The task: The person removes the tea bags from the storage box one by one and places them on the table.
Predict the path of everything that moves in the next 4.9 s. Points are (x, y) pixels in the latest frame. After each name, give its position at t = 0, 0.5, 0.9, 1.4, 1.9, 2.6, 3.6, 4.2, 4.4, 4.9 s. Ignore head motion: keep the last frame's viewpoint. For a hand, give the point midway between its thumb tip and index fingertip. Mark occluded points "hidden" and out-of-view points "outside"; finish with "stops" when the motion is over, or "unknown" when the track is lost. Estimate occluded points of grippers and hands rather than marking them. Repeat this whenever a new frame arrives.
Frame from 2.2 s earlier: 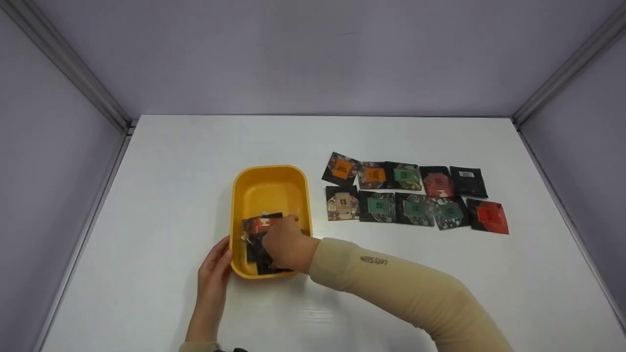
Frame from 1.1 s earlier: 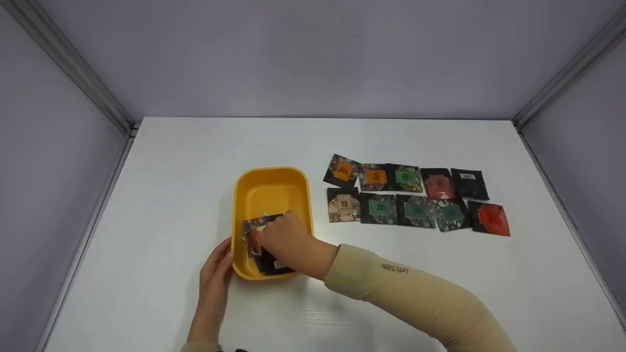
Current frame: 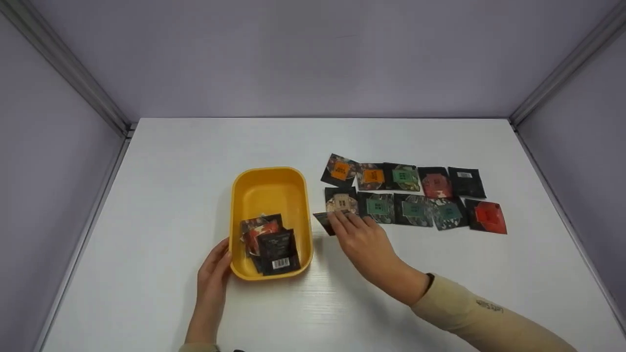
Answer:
green-label tea bag: (329, 222) (348, 232) (348, 236) (348, 236) (342, 237) stops
red and black tea bag with barcode: (279, 252) (279, 252) (279, 252) (279, 252) (279, 252) (279, 252) (275, 257) (280, 239) (290, 236) (336, 233)
right hand: (336, 222) (352, 229) (348, 242) (348, 247) (327, 227) (275, 248) (264, 247) (281, 234) (296, 230) (343, 230)

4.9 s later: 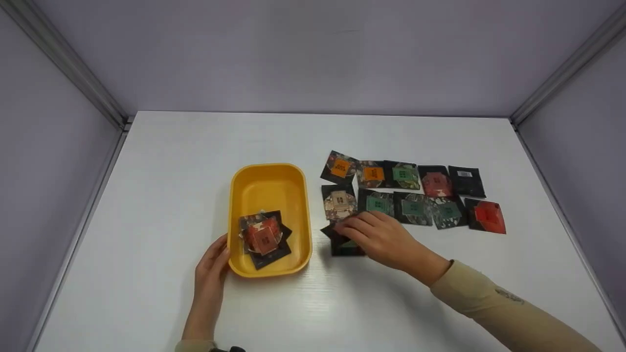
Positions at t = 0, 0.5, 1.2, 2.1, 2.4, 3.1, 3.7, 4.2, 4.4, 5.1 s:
red and black tea bag with barcode: (337, 233) (378, 227) (383, 237) (378, 236) (380, 237) (387, 237) stops
right hand: (343, 228) (381, 225) (382, 242) (363, 245) (339, 236) (273, 238) (261, 245) (264, 248) (260, 249) (272, 242)

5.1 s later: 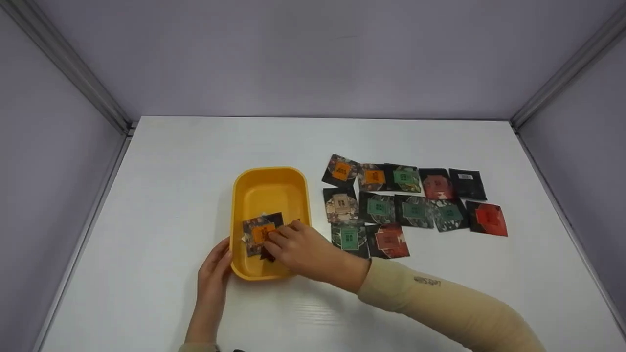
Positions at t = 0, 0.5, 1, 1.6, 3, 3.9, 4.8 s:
red and black tea bag: (273, 250) (319, 249) (383, 248) (419, 235) stops
right hand: (274, 245) (320, 249) (384, 246) (419, 231) (400, 245) (307, 234) (262, 231)

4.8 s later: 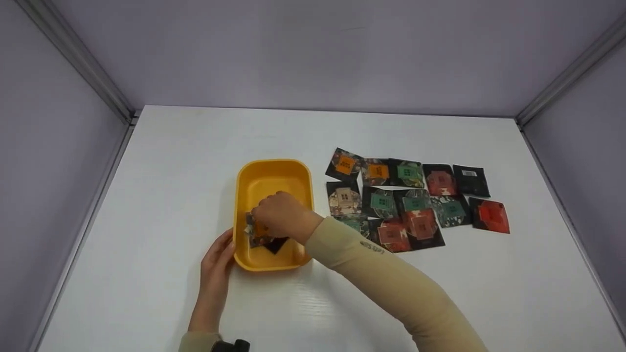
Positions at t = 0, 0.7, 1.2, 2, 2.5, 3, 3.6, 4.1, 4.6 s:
orange-label tea bag: (261, 230) (254, 224) (255, 235) (326, 236) (406, 231) (447, 230) (458, 231) (456, 237) (456, 231)
right hand: (265, 223) (263, 230) (262, 230) (325, 239) (410, 229) (450, 230) (461, 234) (458, 243) (439, 242)

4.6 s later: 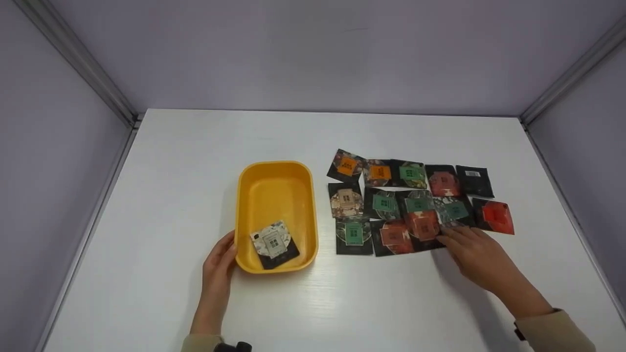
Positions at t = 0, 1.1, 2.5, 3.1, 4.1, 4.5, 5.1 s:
white and black tea bag: (274, 244) (274, 244) (265, 242) (259, 235) (372, 246) (445, 230) (498, 238)
right hand: (442, 243) (318, 252) (271, 246) (269, 234) (379, 247) (456, 238) (504, 250)

